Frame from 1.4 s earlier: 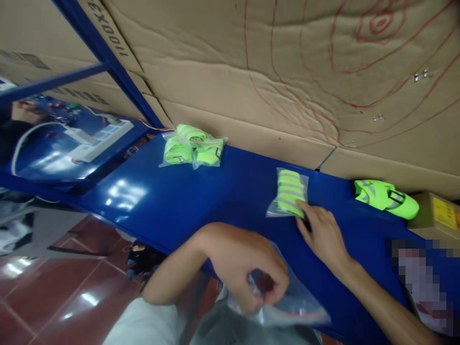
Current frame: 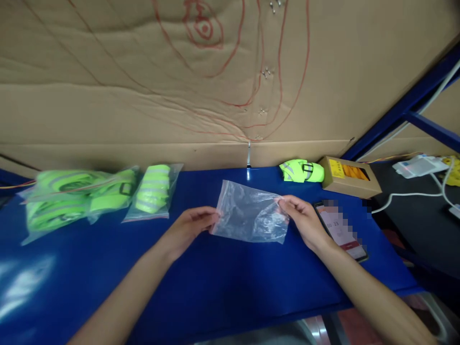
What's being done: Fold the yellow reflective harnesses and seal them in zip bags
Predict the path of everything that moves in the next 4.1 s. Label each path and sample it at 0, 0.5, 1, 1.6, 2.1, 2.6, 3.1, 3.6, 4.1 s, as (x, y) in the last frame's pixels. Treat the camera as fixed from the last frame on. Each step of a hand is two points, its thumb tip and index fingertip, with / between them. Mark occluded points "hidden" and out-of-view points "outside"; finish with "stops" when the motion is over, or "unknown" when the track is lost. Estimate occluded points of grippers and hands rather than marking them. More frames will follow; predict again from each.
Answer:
bagged folded yellow harness: (153, 191) (153, 191) (153, 191) (153, 191) (128, 194) (131, 186) (114, 193) stops
empty clear zip bag: (251, 213) (213, 187) (244, 204) (176, 196) (167, 198) (177, 199) stops
loose yellow reflective harness: (302, 172) (302, 172) (302, 172) (298, 171) (255, 201) (254, 203) (252, 202) (231, 235) (240, 218)
left hand: (219, 217)/(220, 215) (201, 200)/(195, 207) (246, 266)/(255, 243) (210, 210)/(203, 196) (179, 193)/(168, 185) (142, 191)/(111, 176) (178, 197)/(166, 180) (226, 228)/(227, 220) (225, 227)/(224, 209)
right hand: (279, 200)/(274, 202) (279, 202)/(286, 179) (278, 204)/(277, 190) (284, 183)/(298, 163) (248, 222)/(243, 203) (246, 226)/(240, 205) (245, 227)/(238, 208) (251, 230)/(248, 209) (271, 204)/(271, 199)

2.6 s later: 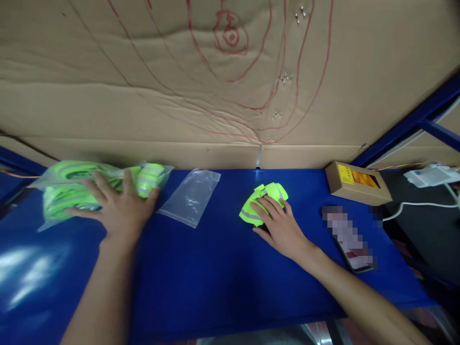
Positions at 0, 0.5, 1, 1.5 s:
bagged folded yellow harness: (149, 181) (136, 187) stops
loose yellow reflective harness: (263, 203) (262, 203) (241, 233) (250, 218)
left hand: (158, 186)/(131, 171) (192, 193)/(181, 177) (237, 227)/(238, 219) (236, 226)/(235, 208)
right hand: (255, 226)/(251, 205) (255, 227)/(249, 208) (260, 229)/(258, 209) (281, 206)/(281, 201)

